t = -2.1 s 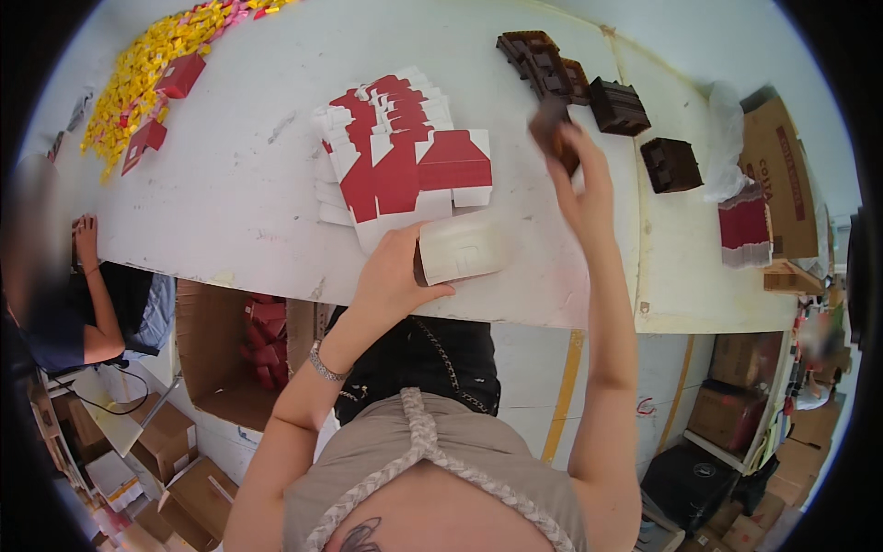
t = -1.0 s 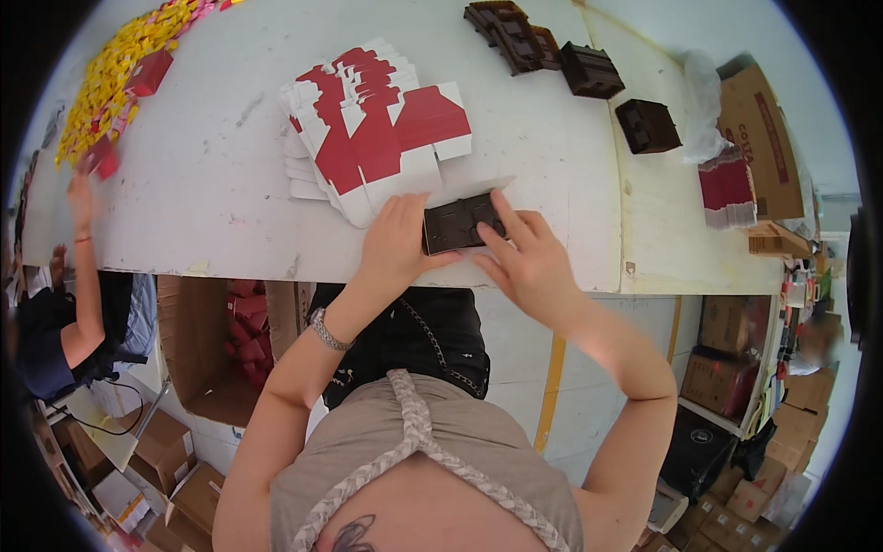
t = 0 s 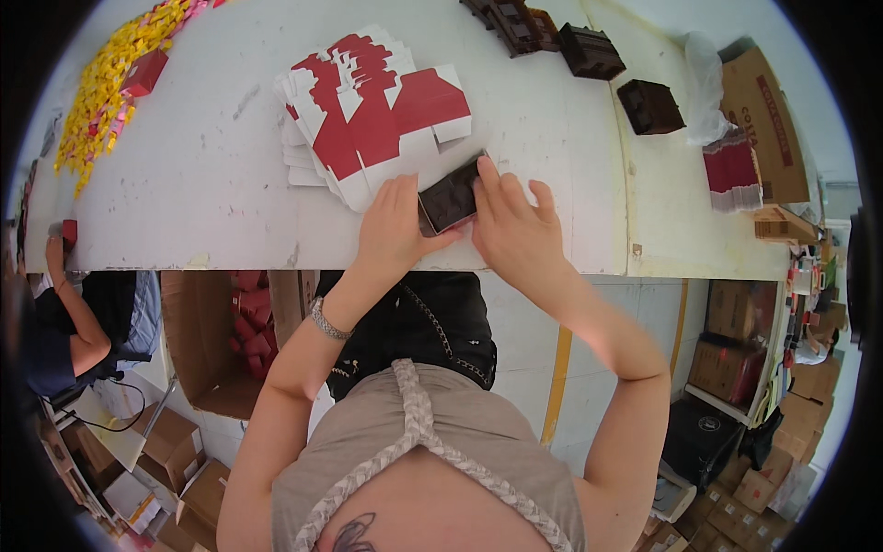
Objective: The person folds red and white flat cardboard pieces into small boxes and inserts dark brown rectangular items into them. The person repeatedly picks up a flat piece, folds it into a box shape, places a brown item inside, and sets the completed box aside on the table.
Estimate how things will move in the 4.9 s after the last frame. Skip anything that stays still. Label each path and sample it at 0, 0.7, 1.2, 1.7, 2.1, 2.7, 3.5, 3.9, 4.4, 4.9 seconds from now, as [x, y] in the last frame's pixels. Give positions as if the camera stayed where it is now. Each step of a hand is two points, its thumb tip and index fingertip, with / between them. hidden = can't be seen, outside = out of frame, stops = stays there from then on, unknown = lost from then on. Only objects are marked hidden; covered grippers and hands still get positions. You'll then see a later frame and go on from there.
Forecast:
red and white cardboard box: [453, 197] [463, 200] [184, 59] [145, 74] stops
dark brown plastic tray: [451, 199] [462, 204] [191, 54] [156, 79] stops
red and white cardboard box: [395, 124] [395, 124] [401, 128] [401, 220] [404, 316] [424, 360] [443, 317] [463, 286] [462, 257] [437, 210]
left hand: [449, 234]/[421, 178] [455, 235]/[432, 179] [245, 89]/[169, 60] [371, 195]/[309, 137] [352, 303]/[350, 239] [396, 345]/[410, 349] [436, 382]/[424, 319] [467, 352]/[441, 258] [491, 318]/[452, 199] [435, 248]/[403, 188]
right hand: [496, 217]/[491, 189] [511, 217]/[503, 197] [457, 108]/[477, 92] [447, 253]/[447, 230] [428, 336]/[440, 293] [436, 343]/[432, 325] [400, 344]/[392, 310] [437, 290]/[440, 254] [435, 262]/[427, 242] [532, 18]/[552, 20]

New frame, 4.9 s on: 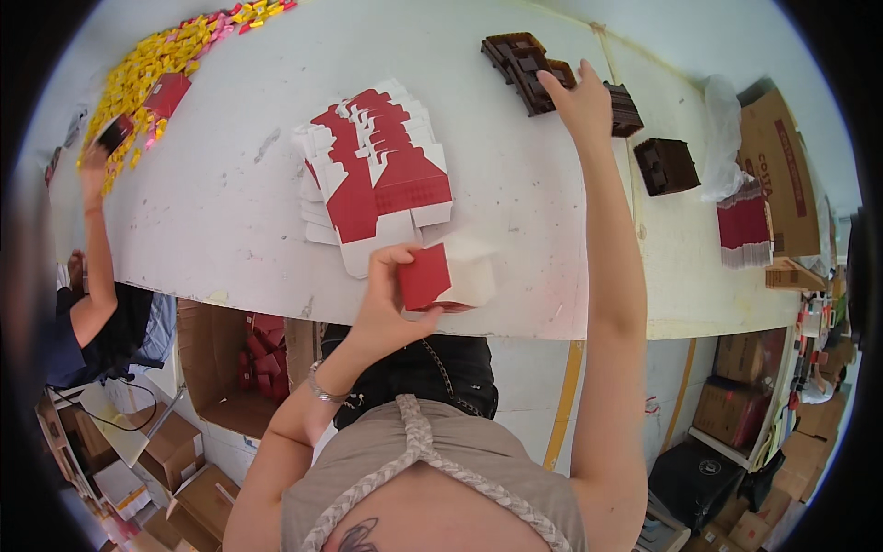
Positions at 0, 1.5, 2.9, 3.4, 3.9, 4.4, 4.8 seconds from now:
red and white cardboard box: [441, 277] [452, 265] [154, 109] [161, 125] stops
dark brown plastic tray: [541, 86] [456, 265] [161, 117] hidden hidden hidden hidden
red and white cardboard box: [379, 204] [379, 204] [393, 195] [401, 278] [426, 387] [419, 377] [392, 306]
left hand: [438, 313]/[411, 256] [446, 301]/[425, 244] [251, 172]/[169, 141] [374, 257]/[338, 185] [388, 348]/[398, 305] [399, 355]/[413, 345] [390, 321]/[363, 291]
right hand: [547, 71]/[568, 73] [500, 294]/[483, 270] [442, 188]/[470, 165] [423, 301]/[440, 251] [462, 359]/[461, 370] [446, 365]/[430, 330] [434, 400]/[414, 397]

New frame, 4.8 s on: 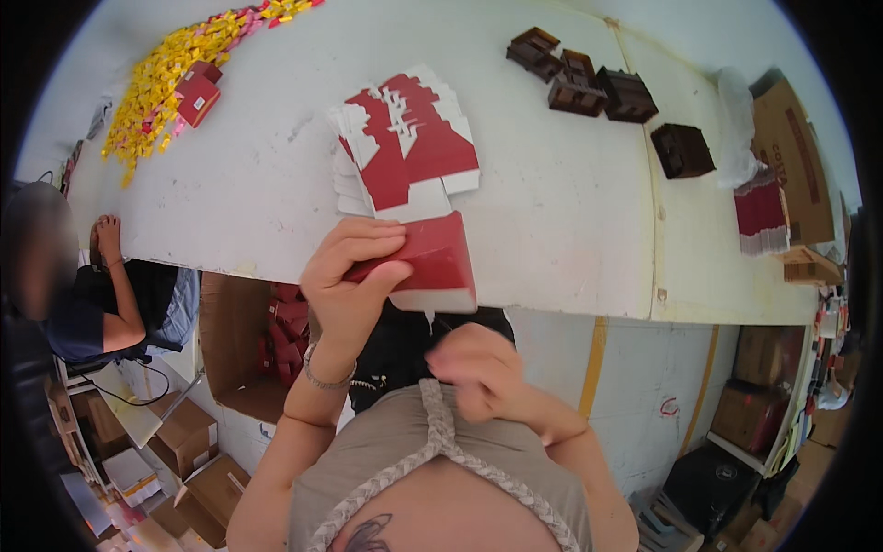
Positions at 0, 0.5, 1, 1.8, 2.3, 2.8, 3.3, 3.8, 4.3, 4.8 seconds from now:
red and white cardboard box: [421, 262] [478, 320] [496, 209] [479, 214] [480, 211] [481, 213] [482, 212] [482, 214] [483, 215] [492, 219]
dark brown plastic tray: [575, 98] [575, 98] [569, 90] [493, 205] [486, 218] [487, 219] [490, 218] [489, 222] [488, 219] [496, 222]
left hand: [419, 270]/[394, 240] [464, 395]/[463, 337] [483, 250]/[460, 192] [470, 259]/[460, 191] [474, 257]/[461, 190] [476, 252]/[465, 194] [476, 253]/[463, 193] [475, 254]/[468, 197] [473, 251]/[464, 198] [466, 256]/[462, 196]
right hand: [461, 356]/[441, 352] [446, 311]/[447, 281] [576, 92]/[582, 74] [503, 249]/[485, 224] [512, 246]/[500, 233] [510, 248]/[498, 226] [501, 241]/[504, 207] [530, 231]/[519, 207] [516, 243]/[517, 218] [472, 255]/[459, 228]

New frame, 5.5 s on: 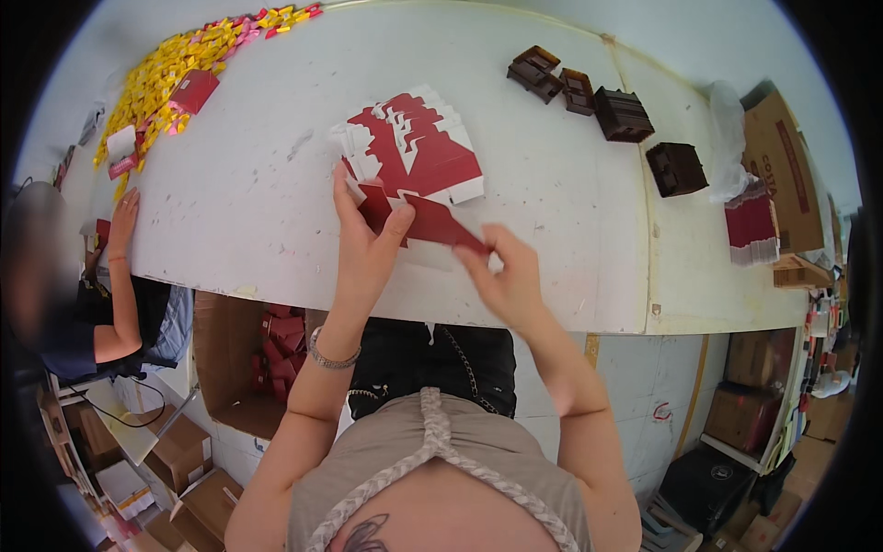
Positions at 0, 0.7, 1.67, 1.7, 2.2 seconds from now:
red and white cardboard box: [418, 221] [446, 357] [442, 378] [438, 367] [466, 308]
left hand: [405, 206]/[361, 168] [412, 347]/[411, 306] [432, 363]/[438, 356] [433, 352]/[441, 342] [466, 346]/[447, 299]
right hand: [456, 253]/[467, 239] [465, 358]/[471, 322] [457, 368]/[447, 357] [454, 364]/[443, 351] [450, 330]/[446, 312]

